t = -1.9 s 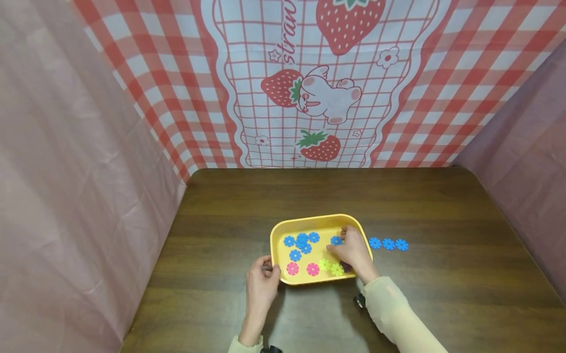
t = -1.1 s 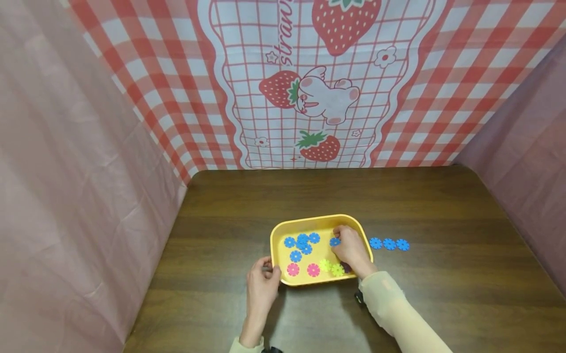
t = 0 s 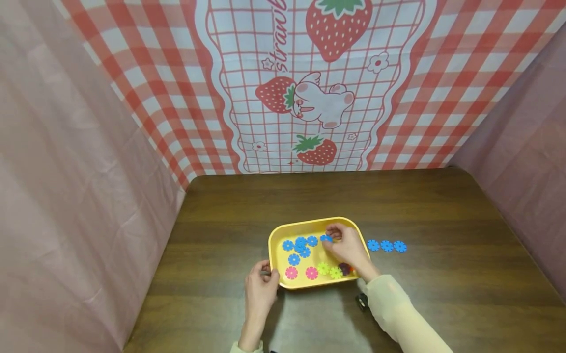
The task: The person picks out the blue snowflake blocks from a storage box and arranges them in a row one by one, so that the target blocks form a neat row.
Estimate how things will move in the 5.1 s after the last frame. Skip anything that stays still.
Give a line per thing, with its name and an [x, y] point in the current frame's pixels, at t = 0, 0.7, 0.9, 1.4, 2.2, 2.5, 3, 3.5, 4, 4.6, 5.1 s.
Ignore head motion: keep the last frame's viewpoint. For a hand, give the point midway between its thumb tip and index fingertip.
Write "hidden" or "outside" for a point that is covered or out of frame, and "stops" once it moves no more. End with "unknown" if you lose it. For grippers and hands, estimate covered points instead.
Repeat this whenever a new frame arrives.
blue snowflake block: [326, 238] [335, 234] [339, 232] [353, 228] [390, 228] [402, 231] [412, 239] [413, 242] stops
right hand: [329, 236] [338, 230] [342, 229] [356, 224] [392, 224] [404, 227] [414, 233] [416, 237] stops

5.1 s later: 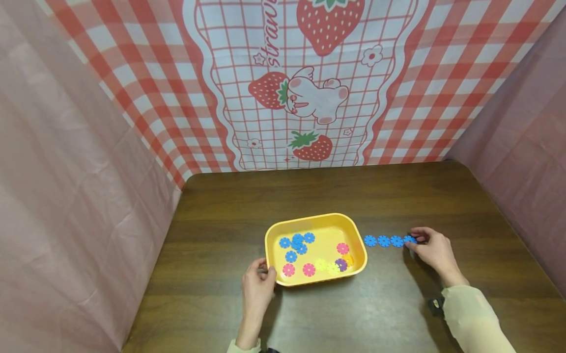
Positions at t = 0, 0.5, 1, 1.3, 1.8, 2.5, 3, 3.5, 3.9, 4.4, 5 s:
right hand: [412, 236] [412, 236] [406, 227] [394, 222] [371, 220] [341, 223] [327, 230] [318, 235] [315, 237] [312, 240] [311, 241]

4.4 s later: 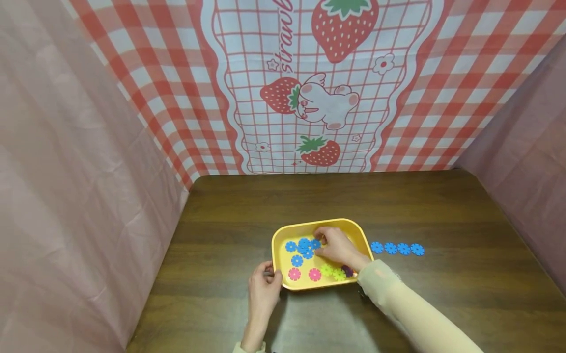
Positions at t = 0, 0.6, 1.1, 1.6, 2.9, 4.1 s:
blue snowflake block: [316, 244] [315, 247] [316, 248] [321, 244] [356, 230] [411, 227]
right hand: [319, 244] [318, 246] [319, 248] [323, 245] [357, 231] [413, 227]

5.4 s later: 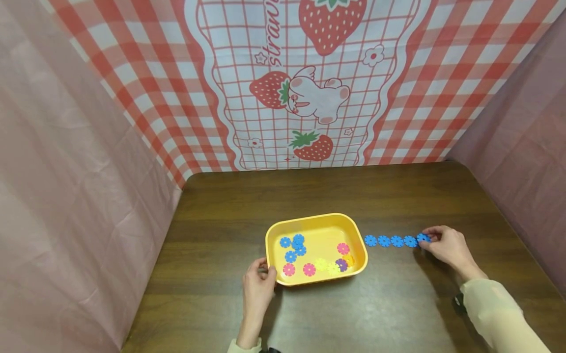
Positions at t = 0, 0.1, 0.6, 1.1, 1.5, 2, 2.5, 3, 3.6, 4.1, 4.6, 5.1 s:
right hand: [423, 238] [424, 239] [423, 240] [424, 236] [424, 235] [417, 229] [408, 222] [392, 215] [360, 214] [335, 221] [319, 229] [309, 237]

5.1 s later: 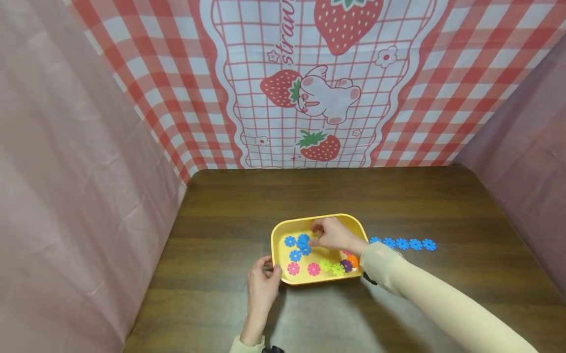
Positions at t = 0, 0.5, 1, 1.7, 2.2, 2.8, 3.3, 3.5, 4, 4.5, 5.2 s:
blue snowflake block: [303, 240] [303, 240] [303, 240] [298, 243] [296, 242] [296, 243] [297, 242] [298, 241] [313, 229] [333, 222] [370, 216]
left hand: [282, 261] [282, 261] [282, 261] [282, 261] [282, 261] [282, 261] [281, 261] [282, 261] [282, 261] [281, 260] [278, 249]
right hand: [314, 237] [311, 238] [310, 239] [300, 246] [298, 243] [298, 245] [299, 244] [301, 243] [317, 230] [337, 224] [373, 217]

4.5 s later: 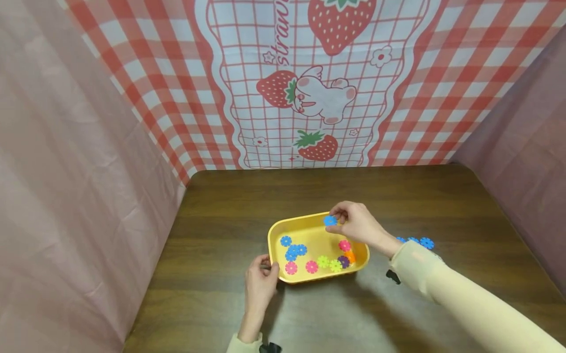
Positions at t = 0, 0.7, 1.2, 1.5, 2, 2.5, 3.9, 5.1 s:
blue snowflake block: [330, 222] [367, 215] [404, 223] [426, 230] [440, 238] [439, 241] hidden [436, 242]
left hand: [279, 260] [276, 249] [276, 245] [276, 244] stops
right hand: [334, 223] [369, 216] [405, 223] [427, 229] [439, 237] [440, 241] [396, 219] [319, 228]

